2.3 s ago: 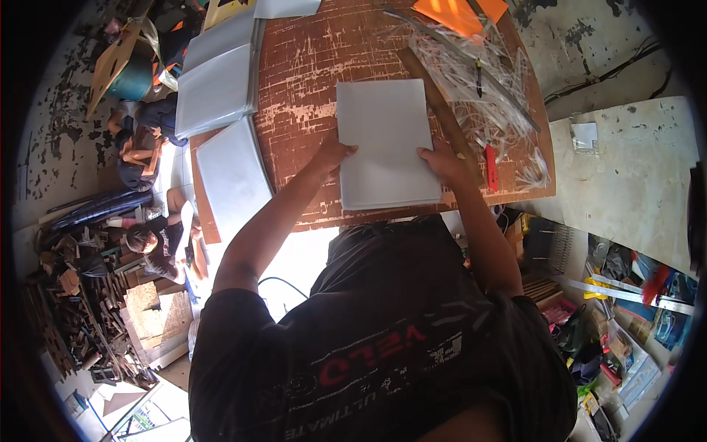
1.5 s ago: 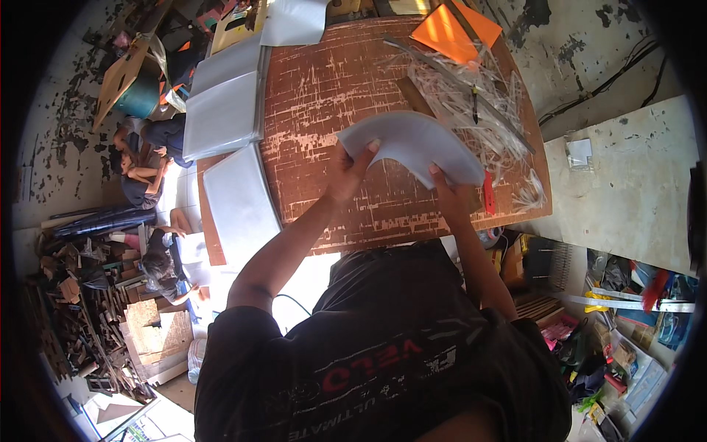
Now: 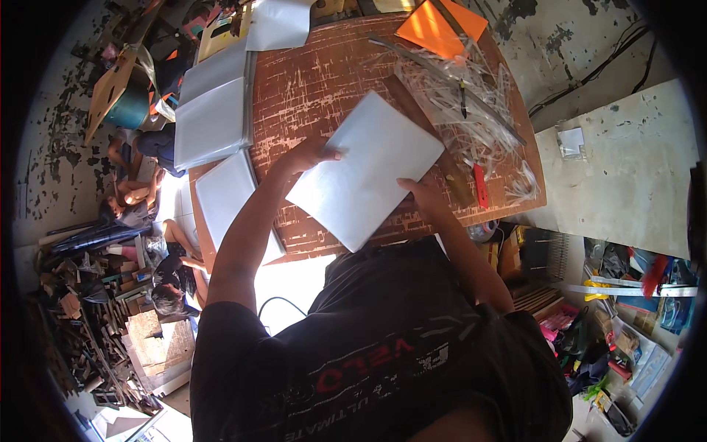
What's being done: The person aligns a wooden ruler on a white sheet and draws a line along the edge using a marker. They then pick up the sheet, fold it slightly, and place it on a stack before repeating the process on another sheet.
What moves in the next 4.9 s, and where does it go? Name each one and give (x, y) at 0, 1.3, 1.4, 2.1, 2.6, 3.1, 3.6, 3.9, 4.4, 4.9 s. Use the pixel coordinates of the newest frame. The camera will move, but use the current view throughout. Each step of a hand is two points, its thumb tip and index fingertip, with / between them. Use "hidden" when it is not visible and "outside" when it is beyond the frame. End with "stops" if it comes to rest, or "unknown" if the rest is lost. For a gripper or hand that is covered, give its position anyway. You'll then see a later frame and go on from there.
stack of translucent white sheets: (366, 169) (360, 184) (362, 182) (391, 190) (370, 135) (391, 165) (399, 151) (396, 142) (391, 130) (418, 127)
left hand: (342, 156)/(341, 147) (337, 159)/(332, 154) (338, 159)/(334, 153) (387, 184)/(388, 177) (324, 119)/(355, 122) (368, 163)/(373, 160) (364, 155)/(370, 147) (380, 175)/(373, 157) (377, 143)/(374, 138) (393, 142)/(389, 129)
right hand: (400, 176)/(398, 169) (391, 189)/(390, 185) (393, 186)/(392, 182) (394, 155)/(402, 164) (393, 129)/(389, 115) (426, 155)/(432, 138) (437, 160)/(438, 148) (428, 179)/(434, 155) (416, 162)/(424, 146) (439, 145)/(440, 136)

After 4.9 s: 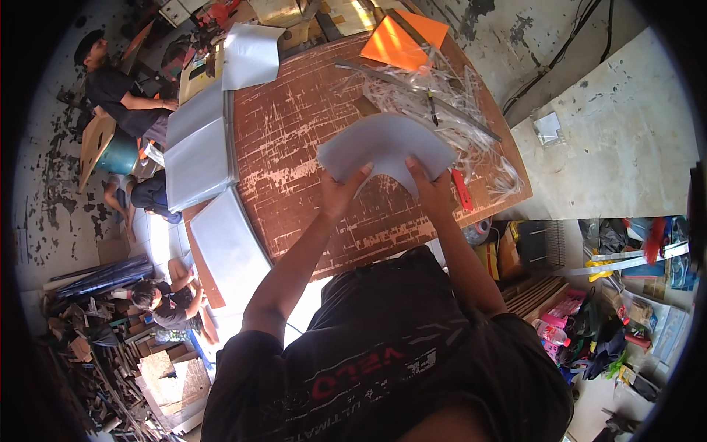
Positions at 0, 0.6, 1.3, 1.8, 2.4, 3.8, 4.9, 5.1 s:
stack of translucent white sheets: (388, 144) (387, 150) (392, 150) (382, 144) (345, 194) stops
left hand: (366, 162)/(361, 150) (357, 148)/(351, 134) (358, 157)/(357, 148) (346, 156)/(345, 149) (320, 172)/(315, 160) (324, 256)/(315, 251) (310, 254)/(313, 255) (311, 253)/(313, 255)
right hand: (410, 157)/(411, 149) (425, 149)/(428, 140) (432, 147)/(432, 139) (419, 155)/(422, 143) (375, 202)/(374, 194) (417, 194)/(414, 178) (413, 187)/(416, 187) (413, 187)/(417, 188)

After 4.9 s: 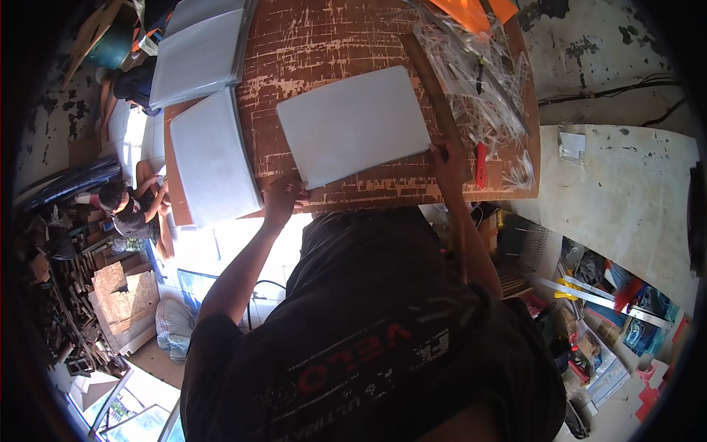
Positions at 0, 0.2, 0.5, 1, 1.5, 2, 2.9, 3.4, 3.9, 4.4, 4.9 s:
black marker pen: (479, 76) (479, 76) (479, 76) (479, 76) (479, 76) (479, 76) (475, 68) (513, 54) (499, 80) (538, 105) (489, 128)
long metal ruler: (473, 57) (473, 57) (473, 57) (473, 57) (473, 57) (473, 57) (473, 57) (473, 57) (466, 46) (481, 65) (434, 142)
left hand: (301, 181)/(302, 182) (302, 180)/(303, 182) (301, 181)/(301, 183) (288, 133)/(281, 124) (295, 136)/(285, 120) (288, 130)/(280, 119) (276, 128)/(269, 126) (278, 135)/(271, 129) (291, 145)/(278, 145) (298, 169)/(290, 174) (298, 184)/(294, 187)
right hand: (432, 143)/(434, 144) (432, 143)/(434, 145) (432, 144)/(434, 145) (433, 142)/(436, 133) (428, 138)/(431, 126) (481, 102)/(483, 96) (470, 68)/(479, 67) (503, 56)/(505, 51) (493, 83)/(498, 73) (525, 96)/(530, 96) (477, 128)/(487, 125)

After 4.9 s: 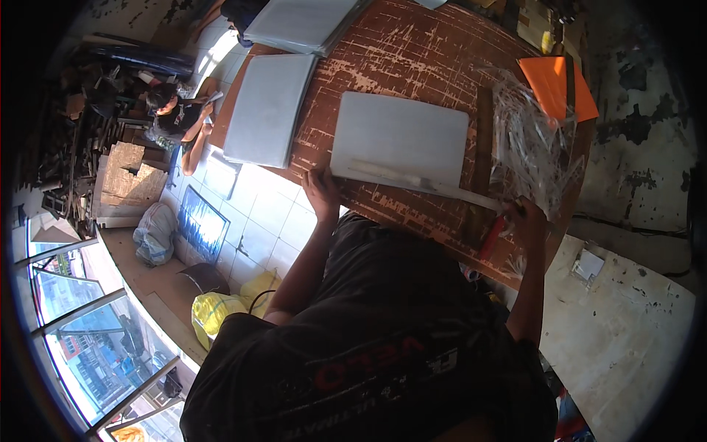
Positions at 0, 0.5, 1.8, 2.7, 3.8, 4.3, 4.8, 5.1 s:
black marker pen: (517, 207) (501, 201) (466, 183) (476, 189) (485, 169) (495, 189) (480, 181) (477, 179)
long metal ruler: (462, 194) (454, 194) (444, 194) (446, 194) (443, 194) stops
right hand: (507, 202)/(518, 205) (489, 196)/(501, 193) (456, 183)/(466, 184) (463, 188)/(469, 180) (482, 166)/(488, 158) (480, 178)/(476, 168) (463, 182)/(467, 179) (461, 183)/(466, 179)

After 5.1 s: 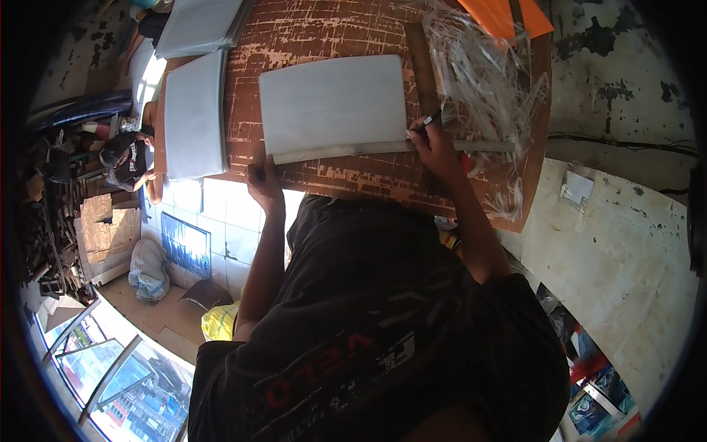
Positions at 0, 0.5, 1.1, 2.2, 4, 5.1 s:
black marker pen: (426, 122) (426, 121) (429, 140) (428, 71) (431, 55) (424, 55)
long metal ruler: (395, 147) (396, 147) (398, 147) (400, 75) (400, 80) (396, 80)
left hand: (268, 155)/(265, 163) (268, 155)/(265, 163) (269, 156)/(266, 164) (270, 84)/(265, 89) stops
right hand: (411, 130)/(415, 125) (410, 129)/(414, 123) (429, 146)/(419, 131) (416, 73)/(415, 59) (399, 58)/(403, 58) (404, 59)/(408, 60)

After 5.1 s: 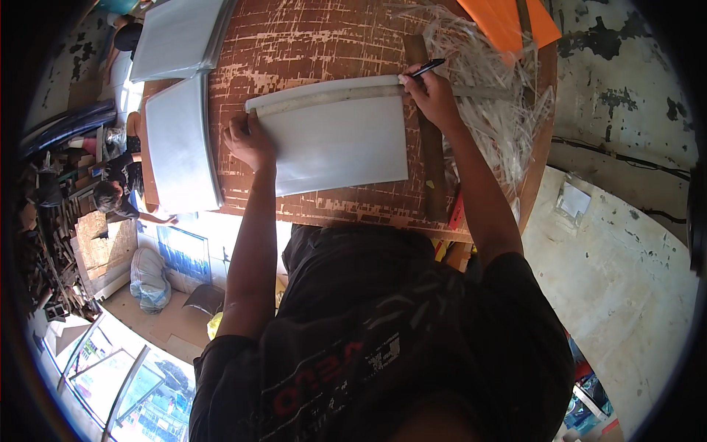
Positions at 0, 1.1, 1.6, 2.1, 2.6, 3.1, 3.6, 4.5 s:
black marker pen: (424, 70) (426, 103) (480, 116) (477, 108) stops
long metal ruler: (391, 90) (391, 89) (439, 76) (469, 82) stops
brown wooden ruler: (430, 129) (430, 129) (430, 129) (430, 129) (428, 119) (415, 125) (389, 125) (393, 125)
left hand: (253, 109)/(248, 114) (250, 106)/(244, 114) (244, 105)/(243, 117) (239, 108)/(226, 109) (385, 103)/(385, 82) (380, 100)/(379, 78) (386, 104)/(383, 76) unknown
right hand: (402, 76)/(406, 75) (414, 93)/(413, 78) (466, 100)/(472, 86) (495, 113)/(502, 97) (421, 188)/(443, 170) (401, 191)/(427, 170) (379, 192)/(404, 170) (380, 193)/(404, 178)

